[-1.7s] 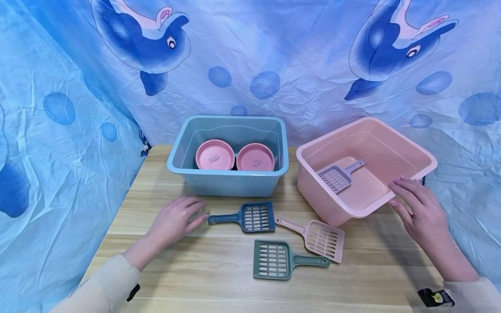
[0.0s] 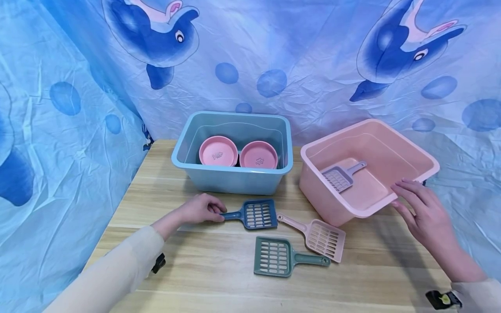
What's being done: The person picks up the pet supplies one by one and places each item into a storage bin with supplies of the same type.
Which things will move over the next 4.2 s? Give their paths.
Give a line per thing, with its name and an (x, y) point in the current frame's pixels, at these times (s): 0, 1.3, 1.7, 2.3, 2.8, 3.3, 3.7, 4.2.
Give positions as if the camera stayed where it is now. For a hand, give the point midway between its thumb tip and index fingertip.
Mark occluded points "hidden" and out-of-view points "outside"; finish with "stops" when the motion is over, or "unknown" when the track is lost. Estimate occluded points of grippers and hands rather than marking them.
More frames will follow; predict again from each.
dark blue litter scoop: (251, 215) (237, 220) (226, 220) (249, 191) (308, 146) (343, 160) (343, 179) (343, 181)
left hand: (219, 217) (208, 216) (200, 209) (220, 170) (281, 119) (329, 132) (339, 154) (342, 163)

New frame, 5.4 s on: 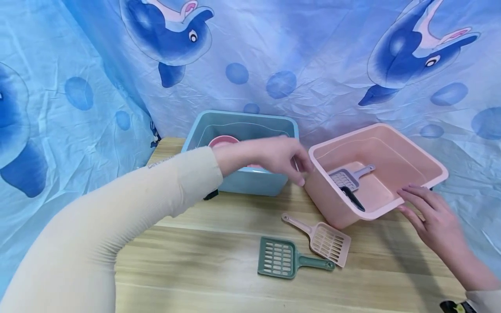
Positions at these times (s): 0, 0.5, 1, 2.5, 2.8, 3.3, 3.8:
pink litter scoop: (323, 239) (323, 239) (323, 239) (327, 236) (318, 235) (310, 217) (330, 166)
left hand: (304, 179) (295, 214) (290, 217) (298, 214) (292, 208) (287, 182) (309, 120)

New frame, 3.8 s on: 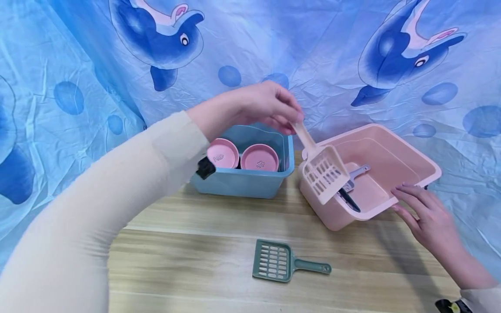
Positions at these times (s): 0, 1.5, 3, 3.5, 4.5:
pink litter scoop: (320, 166) (357, 190) stops
left hand: (299, 120) (347, 141) (309, 225) (312, 246) (310, 266)

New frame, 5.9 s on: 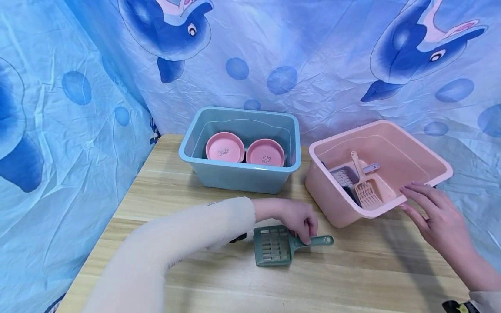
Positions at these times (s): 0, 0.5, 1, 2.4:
green litter scoop: (283, 244) (289, 214) (323, 170) hidden
left hand: (306, 243) (316, 210) (355, 157) unknown

